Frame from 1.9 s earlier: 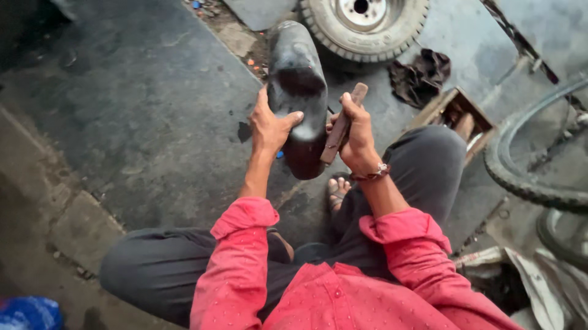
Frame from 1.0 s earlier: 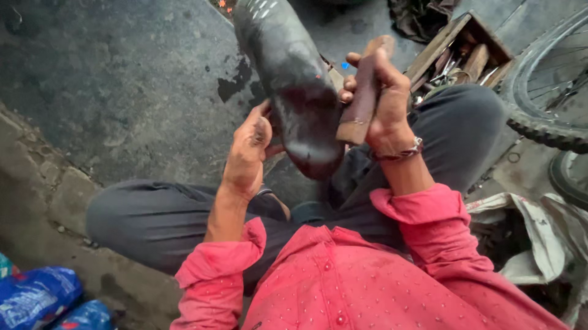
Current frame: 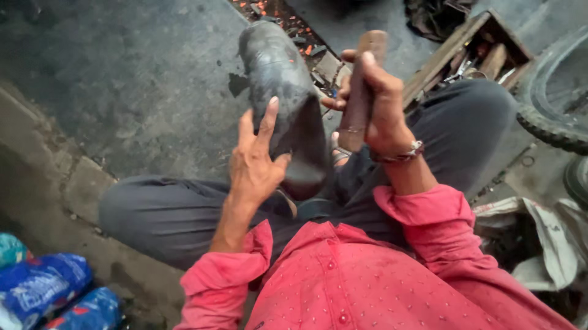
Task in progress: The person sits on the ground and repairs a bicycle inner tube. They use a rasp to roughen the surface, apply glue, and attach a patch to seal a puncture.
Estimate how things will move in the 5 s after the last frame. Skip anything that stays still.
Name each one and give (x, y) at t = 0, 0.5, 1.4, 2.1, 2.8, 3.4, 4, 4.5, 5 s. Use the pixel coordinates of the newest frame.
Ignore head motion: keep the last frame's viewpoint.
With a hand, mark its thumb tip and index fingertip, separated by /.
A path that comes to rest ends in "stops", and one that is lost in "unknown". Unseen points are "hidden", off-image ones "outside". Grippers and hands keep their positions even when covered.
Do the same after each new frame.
black rubber inner tube: (285, 108) (266, 107) (257, 114) (275, 102) (292, 83) (294, 81) (298, 84) (291, 82) (288, 82)
brown wooden rasp block: (361, 92) (482, 150) (425, 202) hidden hidden hidden hidden hidden hidden
dark brown rag: (438, 16) (438, 16) outside outside (318, 111) (316, 148) (316, 176) (306, 140) (312, 123)
left hand: (287, 157)/(267, 101) (253, 144)/(236, 81) (237, 158)/(192, 106) (241, 60)/(274, 66) (260, 52)/(288, 51) (257, 54)/(281, 57) (259, 56)/(281, 58) (256, 59)/(280, 61) (253, 58)/(278, 60)
right hand: (372, 54)/(348, 53) (466, 142)/(496, 139) (414, 29)/(430, 16) outside (337, 138)/(319, 130) (334, 136)/(317, 123) (341, 153)/(324, 148) (340, 159)/(329, 152) (323, 151)/(314, 142)

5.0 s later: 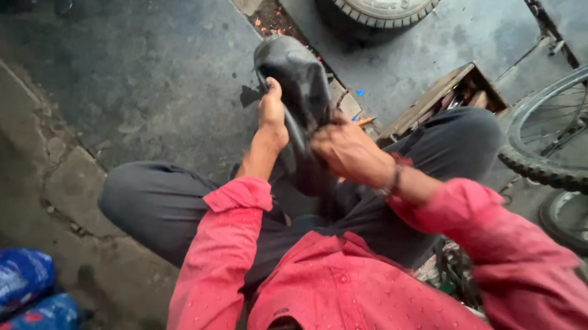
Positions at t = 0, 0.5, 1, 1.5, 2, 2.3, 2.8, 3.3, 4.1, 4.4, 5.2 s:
black rubber inner tube: (297, 101) (301, 110) (254, 105) (266, 116) (268, 121) (265, 124) (255, 125) (258, 117) (263, 118) (282, 139) (258, 128)
dark brown rag: (325, 128) (365, 98) stops
left hand: (270, 75)/(290, 81) (280, 65)/(300, 77) (302, 143)/(299, 133) (251, 111)/(230, 104) (242, 114)/(245, 104) (251, 132)/(238, 86) (230, 150)/(239, 107) (247, 161)/(234, 115) (262, 167)/(250, 116) (262, 178)/(257, 119) (262, 192)/(260, 177)
right hand: (327, 162)/(320, 152) (363, 74)/(359, 50) (293, 88)/(269, 106) (289, 93)/(262, 110) (284, 92)/(259, 109) (279, 95)/(257, 110) (270, 104)/(256, 117) (270, 105)/(265, 107) (277, 116)/(269, 110) (288, 112)/(296, 100) (248, 100)/(264, 68)

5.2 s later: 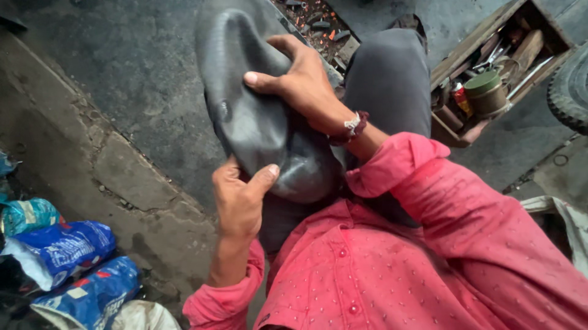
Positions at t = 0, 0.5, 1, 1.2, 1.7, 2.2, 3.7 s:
black rubber inner tube: (262, 105) (230, 133) (235, 120) (249, 115) (257, 107) (264, 106) (266, 125)
brown wooden rasp block: hidden (441, 199) (438, 175) (437, 160) (429, 93) (389, 62) (274, 82)
left hand: (271, 170)/(269, 155) (194, 166)/(191, 128) (199, 169)/(193, 143) (223, 161)/(220, 135) (250, 153)/(245, 125) (260, 156)/(257, 136) (262, 172)/(264, 159)
right hand: (246, 77)/(262, 38) (501, 125)/(499, 118) (423, 183)/(451, 196) (454, 174)/(478, 184) (432, 67)/(452, 32) (372, 64)/outside (274, 66)/(277, 52)

